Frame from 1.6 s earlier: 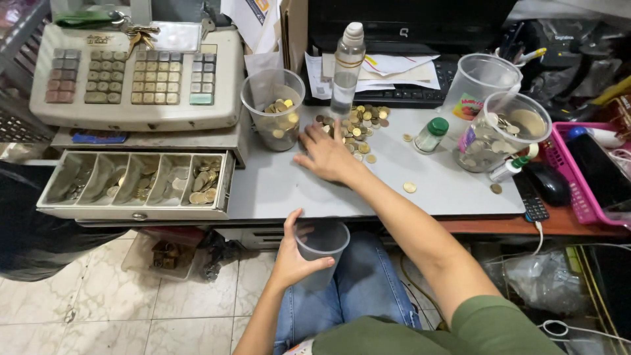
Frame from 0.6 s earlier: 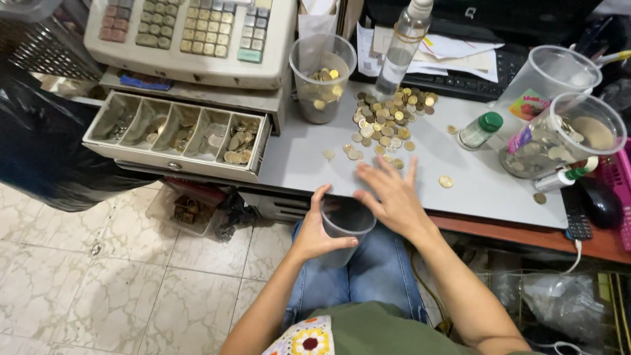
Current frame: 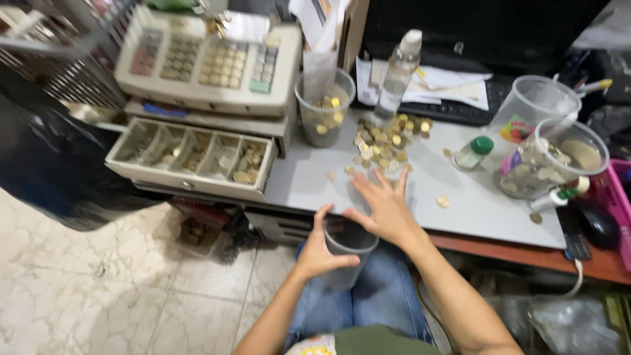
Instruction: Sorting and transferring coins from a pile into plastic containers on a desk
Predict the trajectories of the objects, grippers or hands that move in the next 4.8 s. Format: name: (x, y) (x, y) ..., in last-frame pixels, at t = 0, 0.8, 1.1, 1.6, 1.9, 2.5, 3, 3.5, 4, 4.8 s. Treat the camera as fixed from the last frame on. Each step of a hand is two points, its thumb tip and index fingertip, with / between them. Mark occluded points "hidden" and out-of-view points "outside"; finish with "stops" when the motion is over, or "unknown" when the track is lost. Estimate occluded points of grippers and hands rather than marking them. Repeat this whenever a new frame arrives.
clear plastic cup: (347, 248) (358, 249) (363, 250) (365, 251) (366, 252) (364, 254) (366, 251) (366, 251) (366, 250) (361, 250)
left hand: (358, 262)/(330, 202) (371, 266)/(344, 204) (375, 264)/(349, 205) (377, 266)/(354, 205) stops
right hand: (344, 215)/(348, 186) (360, 219)/(358, 199) (396, 203)/(399, 189) (369, 236)/(371, 214) (369, 201)/(385, 171) (348, 168)/(361, 142) (364, 215)/(366, 180) (377, 206)/(383, 177) (363, 204)/(369, 170) (357, 230)/(363, 199)

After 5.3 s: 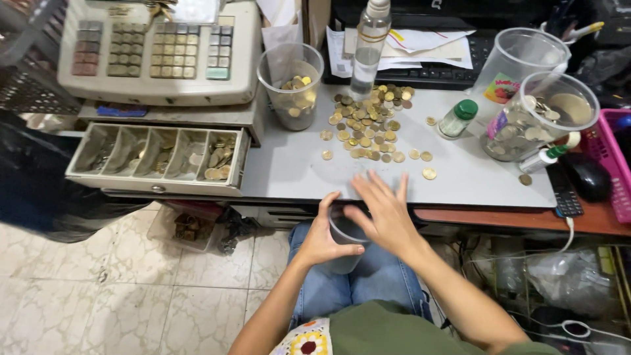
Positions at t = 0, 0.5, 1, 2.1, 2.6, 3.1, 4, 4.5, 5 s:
right hand: (344, 213)/(351, 183) (353, 187)/(357, 158) (351, 171)/(357, 148) (346, 178)/(347, 150) (352, 198)/(350, 168) (359, 181)/(368, 166) (340, 164)/(346, 134) (352, 206)/(352, 184) (348, 187)/(349, 161)

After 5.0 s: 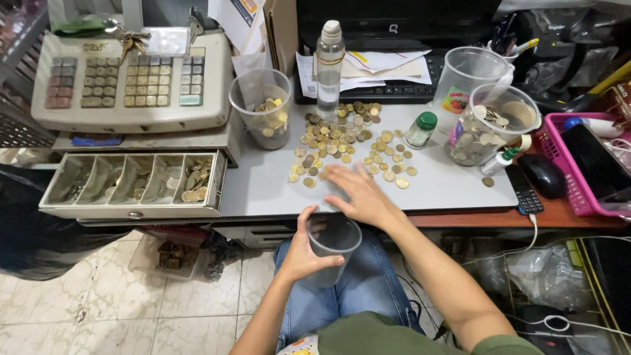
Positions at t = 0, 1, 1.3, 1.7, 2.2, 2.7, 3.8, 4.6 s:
right hand: (324, 200)/(323, 176) (356, 172)/(342, 155) (335, 215)/(325, 189) (354, 199)/(350, 180) (350, 200)/(354, 183) (339, 178)/(351, 156) (340, 174)/(346, 152) (336, 194)/(342, 174)

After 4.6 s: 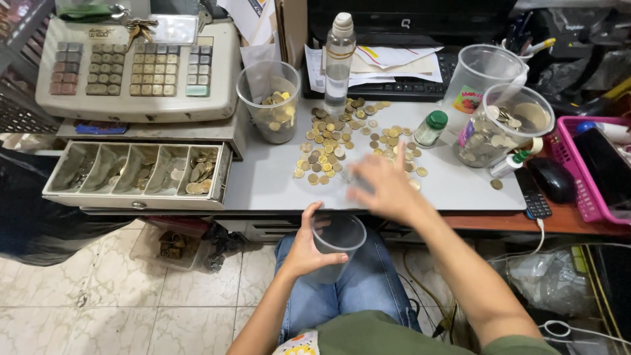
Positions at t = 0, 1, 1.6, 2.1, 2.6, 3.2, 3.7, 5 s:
right hand: (343, 193)/(349, 172) (341, 149)/(356, 130) (355, 203)/(353, 179) (358, 255)/(344, 225) (346, 123)/(370, 106) (354, 193)/(353, 156) (338, 220)/(345, 178) (347, 178)/(352, 147)

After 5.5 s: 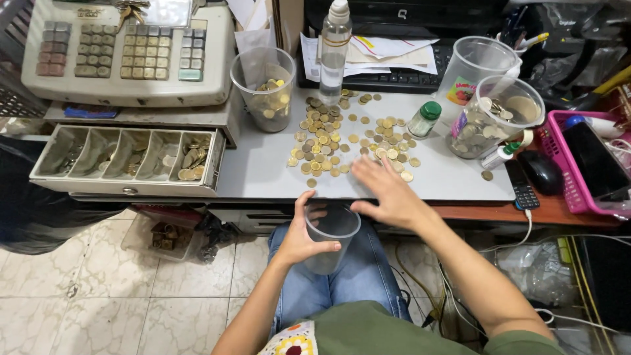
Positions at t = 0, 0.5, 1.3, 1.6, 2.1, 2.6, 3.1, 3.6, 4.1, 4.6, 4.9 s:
right hand: (347, 210)/(346, 168) (336, 176)/(339, 143) (325, 201)/(325, 148) (339, 188)/(344, 146) (329, 179)/(332, 137) (329, 148)/(333, 110) (318, 154)/(322, 129) (323, 162)/(329, 119) (350, 211)/(348, 168) (337, 193)/(340, 162) (349, 180)/(349, 156)

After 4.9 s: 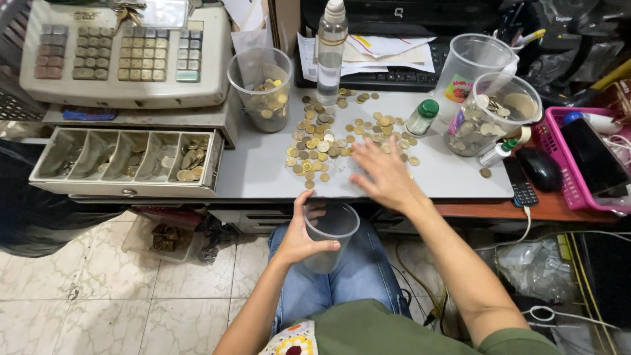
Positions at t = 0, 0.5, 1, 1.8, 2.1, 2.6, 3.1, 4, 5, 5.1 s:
right hand: (348, 179)/(348, 155) (334, 177)/(338, 150) (328, 179)/(334, 144) (340, 151)/(338, 139) (349, 166)/(346, 154) (348, 210)/(350, 158) (314, 146)/(312, 111) (344, 239)/(336, 190) (339, 181)/(351, 161) (339, 184)/(348, 164)

